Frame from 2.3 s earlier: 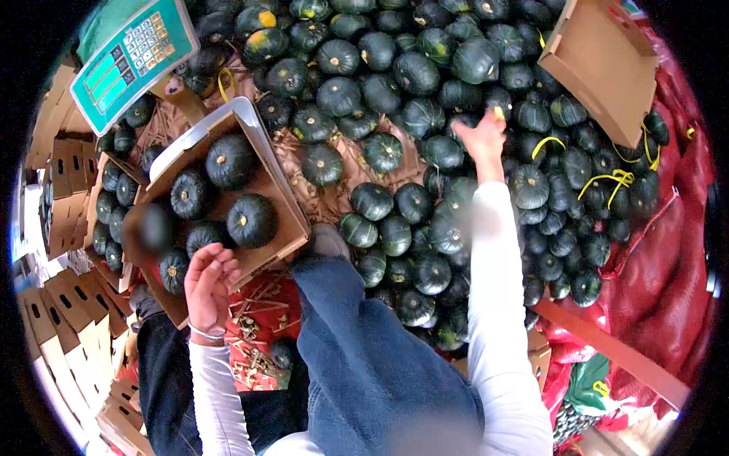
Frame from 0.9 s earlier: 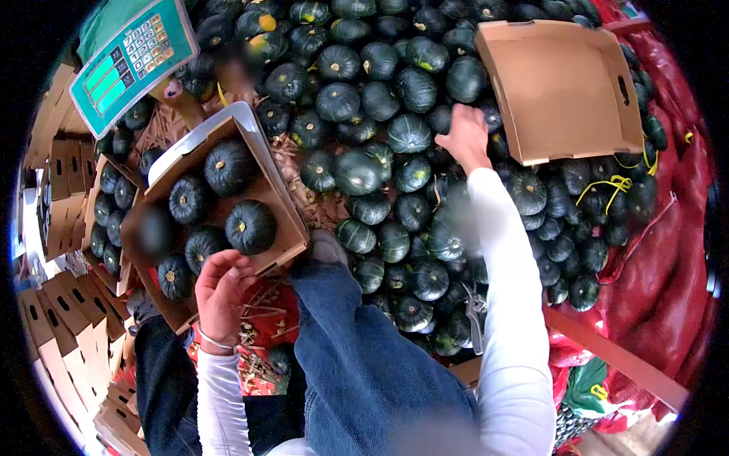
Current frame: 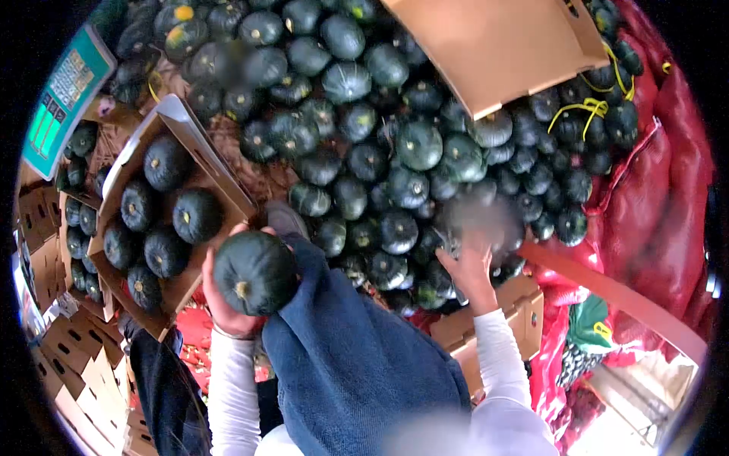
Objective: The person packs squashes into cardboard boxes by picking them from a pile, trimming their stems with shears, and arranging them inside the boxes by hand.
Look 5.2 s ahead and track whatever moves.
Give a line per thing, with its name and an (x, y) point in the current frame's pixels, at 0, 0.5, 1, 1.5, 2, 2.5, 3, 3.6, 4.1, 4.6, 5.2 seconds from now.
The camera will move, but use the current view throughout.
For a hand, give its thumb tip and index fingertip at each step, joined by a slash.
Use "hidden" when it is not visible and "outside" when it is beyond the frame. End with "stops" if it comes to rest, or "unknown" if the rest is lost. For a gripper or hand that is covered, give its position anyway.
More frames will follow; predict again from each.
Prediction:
open cardboard box: (169, 217) (169, 217) (169, 217) (169, 217) (169, 217) (169, 217) (169, 217) (150, 259) (63, 272) (72, 262) (72, 262)
open cardboard box: (501, 40) (501, 40) (501, 40) (501, 40) (501, 40) (501, 40) (501, 40) (501, 40) (501, 40) (458, 18) (167, 196)
metal shears: (453, 268) (454, 270) (207, 244) (379, 246) hidden hidden hidden hidden hidden (430, 227) (430, 227)
dark green squash: (167, 163) (167, 163) (167, 163) (167, 163) (170, 151) (164, 343) (238, 330) (238, 330) (238, 330) (238, 330) (243, 366)
dark green squash: (255, 272) (226, 252) (213, 235) (322, 220) (247, 189) (163, 162) (168, 160) (150, 195) (48, 233) hidden hidden
dark green squash: (122, 243) (122, 243) (122, 243) (122, 243) (122, 243) (122, 243) (122, 243) (108, 274) (63, 295) hidden hidden
dark green squash: (140, 205) (140, 205) (140, 205) (140, 205) (140, 205) (140, 205) (140, 205) (124, 237) (54, 264) hidden hidden
dark green squash: (146, 286) (146, 286) (146, 286) (146, 286) (146, 286) (146, 286) (146, 286) (142, 305) (80, 311) hidden hidden
dark green squash: (166, 251) (166, 251) (166, 251) (166, 251) (166, 251) (166, 251) (166, 251) (156, 283) (70, 279) hidden hidden
dark green squash: (197, 214) (197, 214) (197, 214) (197, 214) (197, 214) (197, 214) (197, 214) (182, 244) (59, 248) hidden hidden
left hand: (209, 247)/(244, 218) (164, 249)/(205, 212) (151, 238)/(185, 206) (292, 238)/(275, 205) (187, 158)/(156, 138) (175, 354)/(134, 336) (184, 332)/(186, 329) (157, 357)/(156, 354) (89, 335)/(92, 331) (208, 336)/(193, 316) (246, 384)/(235, 351)
right hand: (439, 254)/(464, 223) (444, 276)/(457, 252) (275, 226)/(239, 212) (374, 240)/(384, 185) (192, 202)/(205, 163) (156, 193)/(132, 171) (280, 186)/(283, 173) (179, 218)/(181, 205) (277, 126)/(278, 96) (449, 94)/(458, 80) (335, 100)/(336, 72)

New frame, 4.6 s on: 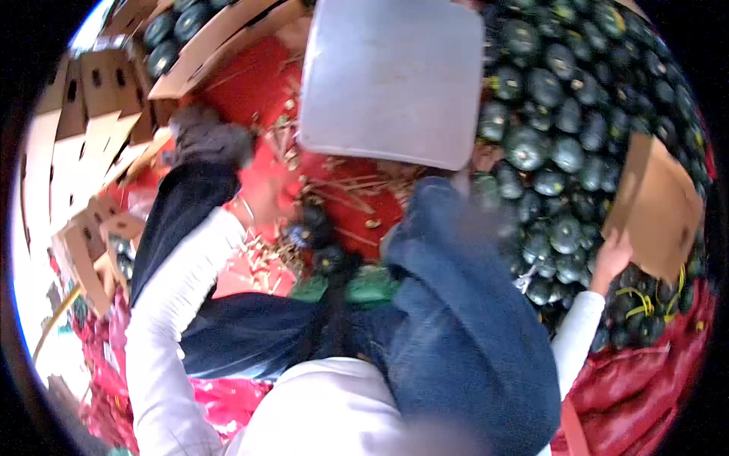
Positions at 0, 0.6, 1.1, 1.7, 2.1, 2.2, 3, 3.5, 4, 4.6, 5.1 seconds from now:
open cardboard box: (655, 211) (405, 69) (405, 69) (394, 77) (397, 94) (414, 95) stops
dark green squash: (313, 225) (318, 269) (369, 5) (330, 56) stops
dark green squash: hidden hidden (588, 178) (527, 123) (396, 59) stops
striped green squash: hidden hidden hidden hidden (594, 251) (594, 251) (557, 206) (427, 155) (507, 192) (545, 187) (545, 187)
green squash with yellow patch: hidden (604, 261) (604, 261) (604, 261) (604, 261) (604, 261) (612, 258) (618, 255) (589, 225) (583, 189) (583, 189)
dark green squash: hidden hidden hidden hidden hidden hidden hidden hidden hidden (653, 235) (507, 203)
left hand: (287, 207)/(292, 176) (306, 290)/(315, 248) outside (277, 97)/(276, 82) (277, 140)/(278, 120) (278, 121)/(275, 94) (560, 186)/(549, 167) (466, 124)/(502, 141) (575, 203)/(566, 200) (559, 222)/(558, 208) (507, 154)/(535, 174)
right hand: (611, 231)/(619, 229) (578, 173)/(595, 163) (592, 179)/(600, 189) (578, 169)/(583, 123) (455, 109)/(480, 76) (574, 204)/(595, 201) (625, 263)/(619, 247) (636, 277)/(629, 250) (623, 261)/(626, 259) (649, 225)/(661, 233) (661, 214)/(674, 216)

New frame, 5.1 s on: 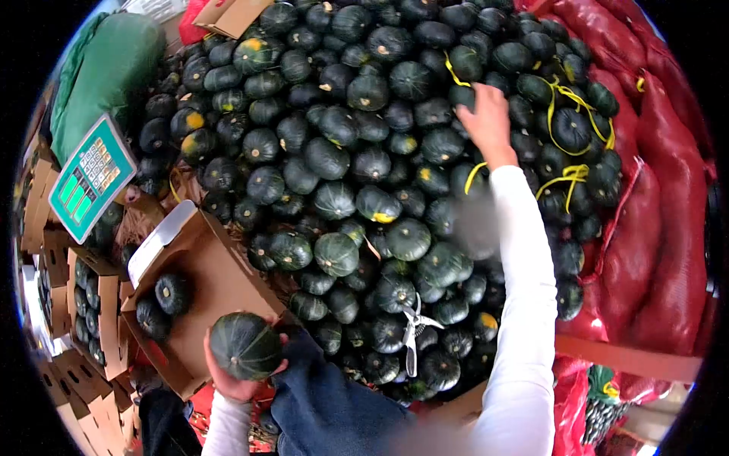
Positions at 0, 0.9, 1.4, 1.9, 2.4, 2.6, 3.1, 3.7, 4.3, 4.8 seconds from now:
dark green squash: (245, 345) (201, 365) (180, 371) (177, 353) stops
ribbed dark green squash: hidden (345, 112) (323, 154) (199, 331) stops
dark green squash: hidden hidden hidden (278, 185) (292, 175) (265, 213) (202, 331) (215, 310) (203, 329) (219, 305)
dark green squash: hidden hidden hidden hidden hidden hidden (327, 201) (199, 263) (202, 253) (202, 253)
left hand: (205, 328)/(242, 308) (159, 357)/(186, 331) (149, 368)/(169, 342) (197, 362)/(166, 334) (171, 316)/(154, 291) (170, 293)/(189, 269) (175, 324)/(205, 304) (247, 317)/(212, 291) (143, 375)/(124, 362) (158, 369)/(142, 356)
right hand: (461, 108)/(475, 86) (341, 127)/(356, 105) (329, 151)/(330, 141) (188, 330)/(183, 311) (292, 183)/(287, 155) (279, 196)/(272, 176) (319, 221)/(313, 187) (194, 278)/(176, 267) (363, 335)/(361, 325) (233, 326)/(207, 292)

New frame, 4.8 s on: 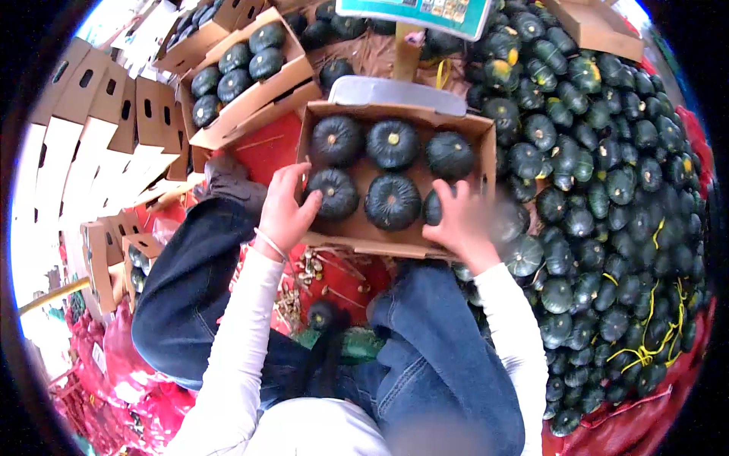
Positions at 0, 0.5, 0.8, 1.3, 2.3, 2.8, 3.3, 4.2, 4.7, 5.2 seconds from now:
dark green squash: (337, 140) (337, 140) (337, 140) (337, 140) (301, 130) (270, 204) (290, 253) stops
ribbed dark green squash: (392, 201) (444, 223) (457, 207) stops
dark green squash: (444, 207) (445, 206) (385, 200) (395, 201) stops
dark green squash: hidden hidden hidden hidden (561, 204) (509, 189) (335, 139) (342, 136) (347, 138) (531, 209)
left hand: (316, 194)/(309, 166) (435, 241)/(446, 215) (396, 277)/(400, 262) (344, 191)/(343, 155) (320, 146)/(293, 103) (285, 218)/(267, 189) (280, 231)/(267, 212) (345, 129)/(320, 122) (332, 127)/(318, 119) (465, 171)/(467, 158)
right hand: (432, 232)/(440, 186) (434, 223)/(449, 174) (382, 221)/(394, 175) (518, 288)/(527, 279) (562, 210)/(575, 190) (518, 199)/(519, 164) (370, 141)/(378, 127) (477, 356)/(515, 351) (537, 237)/(547, 226) (532, 212)/(543, 189)

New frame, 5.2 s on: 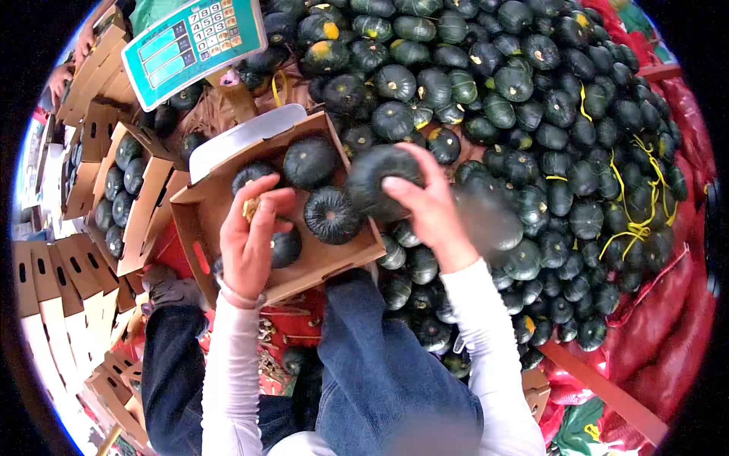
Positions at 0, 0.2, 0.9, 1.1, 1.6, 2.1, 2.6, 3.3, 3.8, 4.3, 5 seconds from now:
metal shears: (472, 315) (472, 315) (472, 315) (472, 315) (472, 315) (472, 315) (472, 315) (472, 315) (485, 294) (367, 250) (513, 311)
dark green squash: (384, 182) (457, 153) hidden hidden hidden hidden hidden hidden hidden hidden hidden
dark green squash: hidden hidden (495, 85) (467, 128) (496, 155) (496, 155) (496, 155) (496, 155) (496, 155) hidden hidden
dark green squash: hidden hidden hidden hidden hidden (552, 136) (539, 139) (282, 303) (297, 289) (305, 242) (207, 213)
left hand: (268, 205)/(276, 183) (293, 281)/(299, 269) (313, 354)/(306, 331) (312, 354)/(304, 334) (310, 350)/(308, 328) (298, 345)/(297, 332) (337, 330)/(340, 308) (240, 276)/(280, 262) (246, 269)/(296, 249) (268, 219)/(307, 201) (197, 212)/(187, 198)
right hand: (389, 183)/(398, 148) (450, 159)/(470, 133) (489, 96)/(507, 76) (462, 131)/(487, 119) (545, 157)/(559, 147) (553, 129)/(584, 123) (573, 145)/(540, 120) (472, 324)/(508, 299) (475, 313)/(494, 292) (396, 270)/(375, 232) (500, 325)/(519, 300)

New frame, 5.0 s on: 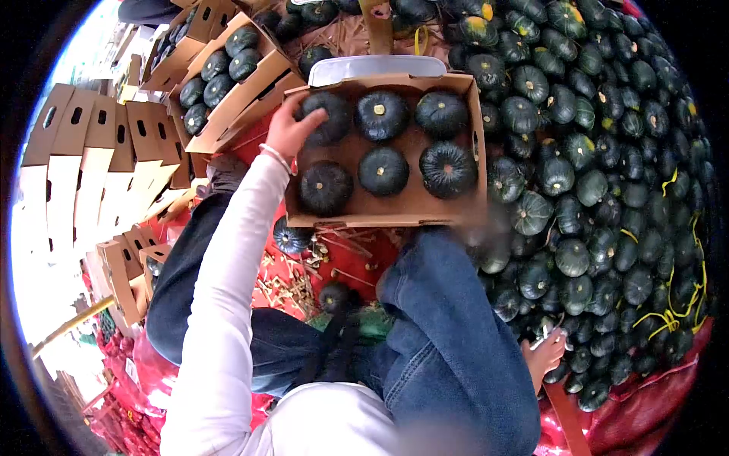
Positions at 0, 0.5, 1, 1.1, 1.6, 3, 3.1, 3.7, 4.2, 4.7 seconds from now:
open cardboard box: (385, 150) (385, 150) (387, 150) (387, 151) (368, 152) (208, 70) (208, 73) (208, 73) (208, 73) hidden
open cardboard box: hidden outside outside outside outside outside outside outside outside (476, 130)
dark green squash: (382, 115) (382, 115) (380, 115) (380, 115) (355, 115) (180, 63) (180, 61) hidden hidden hidden
dark green squash: (325, 187) (325, 187) (324, 189) (325, 189) (286, 191) (169, 105) (171, 109) hidden hidden hidden
ribbed dark green squash: (448, 170) (448, 170) (447, 173) (446, 175) (422, 190) (225, 39) (221, 39) hidden hidden hidden
dark green squash: (384, 171) (384, 171) (380, 173) (380, 174) (354, 191) (198, 74) (195, 73) hidden hidden hidden
dark green squash: (441, 113) (441, 113) (438, 111) (440, 115) (427, 117) (203, 33) (202, 31) hidden hidden hidden
dark green squash: (325, 117) (326, 119) (327, 120) (326, 120) (293, 125) (155, 92) (161, 93) hidden hidden hidden
dark green squash: (316, 59) (316, 59) (316, 59) (316, 59) (316, 59) (316, 59) (316, 59) (322, 56) (320, 53) (262, 147)
left hand: (314, 112)/(307, 97) (203, 169)/(200, 161) (302, 206)/(305, 207) (308, 212)/(310, 212) (277, 229)/(274, 218) (168, 138)/(183, 134) (219, 137)/(225, 130) (335, 65)/(314, 47) (334, 60)/(311, 39) (273, 158)/(256, 126)
right hand: (533, 343)/(559, 327) (510, 249)/(526, 228) (470, 162)/(474, 149) (470, 167)/(470, 149) (453, 196)/(457, 169) (436, 163)/(439, 150) (456, 127)/(466, 119) outside outside (518, 229)/(523, 227)

